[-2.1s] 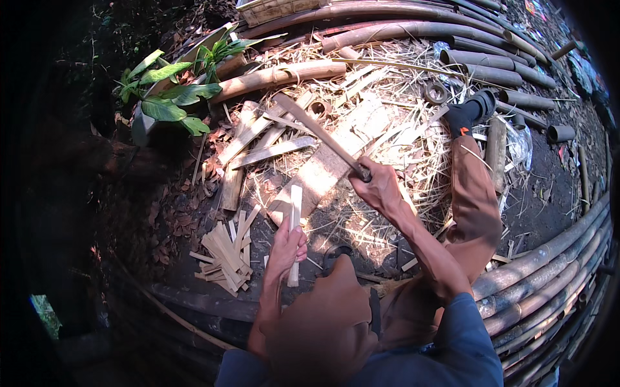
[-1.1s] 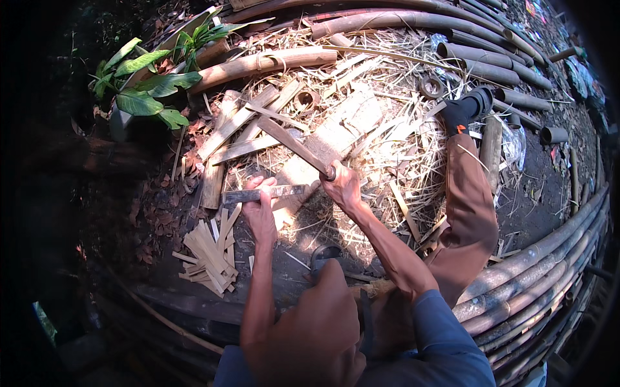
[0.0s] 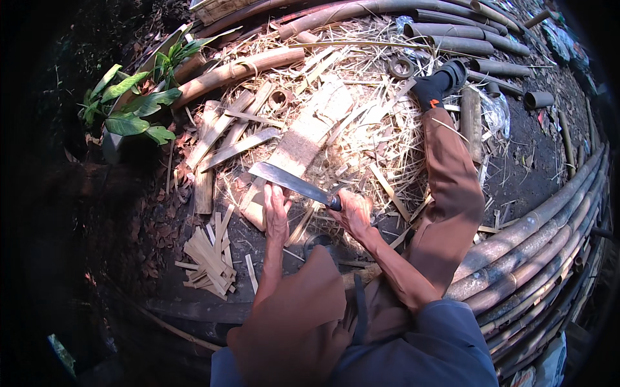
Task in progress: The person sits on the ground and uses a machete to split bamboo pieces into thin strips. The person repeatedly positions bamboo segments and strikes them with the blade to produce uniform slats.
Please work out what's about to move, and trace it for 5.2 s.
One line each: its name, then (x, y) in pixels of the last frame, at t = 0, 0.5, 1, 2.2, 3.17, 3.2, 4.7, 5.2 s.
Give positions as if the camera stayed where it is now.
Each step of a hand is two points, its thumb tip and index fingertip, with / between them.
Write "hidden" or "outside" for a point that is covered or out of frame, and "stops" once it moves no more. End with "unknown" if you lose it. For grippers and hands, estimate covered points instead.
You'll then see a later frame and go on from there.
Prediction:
machete: (296, 186) (237, 179) (245, 176) (253, 184) (255, 181) (253, 181) (250, 177) (246, 181)
thick bamboo slat: (302, 223) (301, 199) (299, 164) (299, 141) (287, 135) (285, 133) (254, 134) (243, 127)
left hand: (280, 188)/(281, 181) (214, 181)/(226, 185) (223, 171)/(237, 185) (240, 180)/(253, 191) (236, 176)/(252, 193) (236, 176)/(252, 193) (239, 172)/(252, 184) (233, 176)/(247, 186)
right hand: (330, 206)/(341, 202) (315, 224)/(310, 219) (316, 200)/(312, 186) (301, 195)/(303, 188) (286, 140)/(283, 123) (284, 134)/(282, 116) (253, 136)/(261, 150) (251, 123)/(256, 142)

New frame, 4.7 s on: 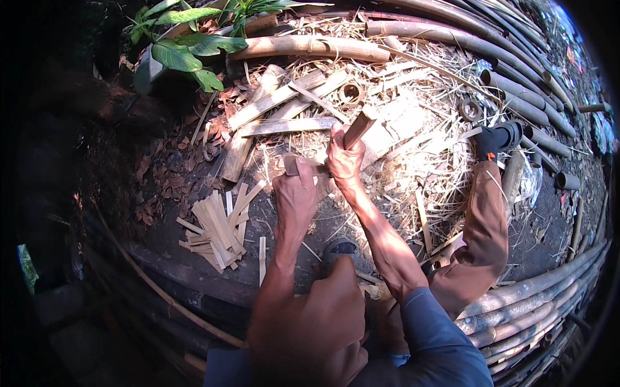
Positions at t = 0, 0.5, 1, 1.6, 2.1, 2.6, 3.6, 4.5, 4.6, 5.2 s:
machete: (308, 167) (301, 169) (311, 164) (303, 166) (285, 148) (402, 153) (370, 199) (365, 190) (374, 185) (360, 157)
thick bamboo slat: (355, 133) (371, 130) (360, 137) (366, 177) (368, 239) (351, 221) (303, 177) (333, 153) (331, 151) (348, 170)
left hand: (299, 159)/(305, 174) (291, 159)/(297, 174) (300, 158)/(312, 173) (279, 160)/(290, 170) (246, 191)/(275, 155) (353, 212)/(338, 211) (265, 172)/(279, 168) (339, 148)/(336, 142) (326, 146)/(324, 133) (359, 170)/(356, 161)
right hand: (327, 126)/(329, 143) (340, 115)/(336, 136) (331, 129)/(332, 142) (352, 181)/(355, 186) (325, 163)/(329, 149) (391, 196)/(396, 197) (368, 230)/(377, 212) (370, 221)/(375, 206) (371, 223)/(378, 203) (372, 186)/(357, 176)

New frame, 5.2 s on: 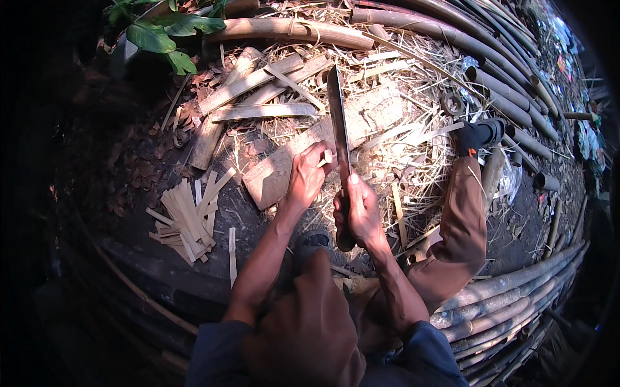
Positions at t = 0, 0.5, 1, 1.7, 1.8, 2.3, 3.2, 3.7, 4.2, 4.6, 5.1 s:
machete: (341, 145) (343, 144) (341, 144) (339, 130) (334, 132) (302, 137) (316, 168) (327, 173) (346, 148) (352, 151) (353, 149)
thick bamboo slat: (325, 159) (331, 155) (330, 154) (335, 152) (329, 153) (309, 156) (291, 150) (297, 147) (330, 161) (339, 161) (340, 160)
left hand: (338, 160)/(336, 149) (334, 160)/(336, 146) (329, 148)/(337, 145) (322, 144)/(341, 144) (324, 149)/(335, 147) (303, 150)/(304, 159) (266, 142)/(271, 154) (287, 142)/(283, 123) (334, 159)/(335, 161) (341, 168)/(345, 158) (345, 161)/(348, 157)
right hand: (352, 177)/(336, 166) (353, 174)/(333, 171) (352, 173)/(333, 166) (342, 178)/(343, 156) (338, 180)/(340, 158) (318, 182)/(316, 179) (324, 196)/(323, 204) (336, 198)/(335, 191) (359, 176)/(340, 187) (365, 176)/(350, 193) (363, 177)/(348, 186)

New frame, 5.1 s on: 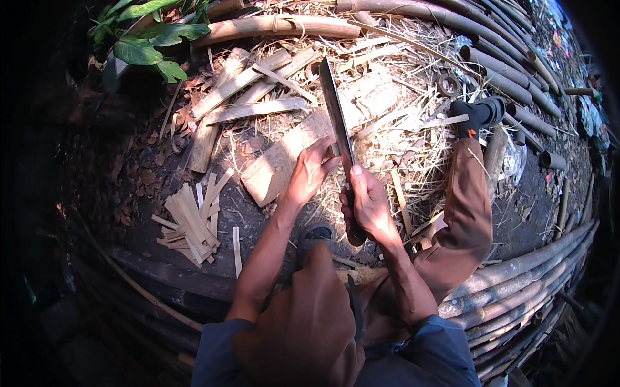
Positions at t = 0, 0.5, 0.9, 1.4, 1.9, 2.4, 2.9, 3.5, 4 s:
machete: (341, 138) (321, 123) (312, 107) (316, 129) (322, 158) (322, 144) (316, 157) (308, 192) (318, 175)
thick bamboo slat: (333, 151) (322, 148) (316, 139) (324, 145) (322, 138) (319, 122) (306, 124) (274, 129) (286, 139)
short split bamboo strip: hidden hidden hidden hidden hidden hidden (296, 143) (272, 168) hidden
left hand: (336, 152)/(340, 147) (323, 149)/(329, 137) (299, 181)/(275, 154) (289, 187)/(284, 174) (336, 144)/(320, 114) (333, 111)/(326, 111) (286, 116)/(286, 112) (255, 124)/(255, 120) (261, 132)/(266, 145)
right hand: (353, 166)/(340, 177) (336, 172)/(333, 152) (336, 168)/(332, 144) (325, 162)/(333, 147) (316, 174)/(330, 154) (333, 169)/(337, 163) (326, 191)/(331, 185) (328, 232)/(336, 223) (323, 214)/(330, 208)

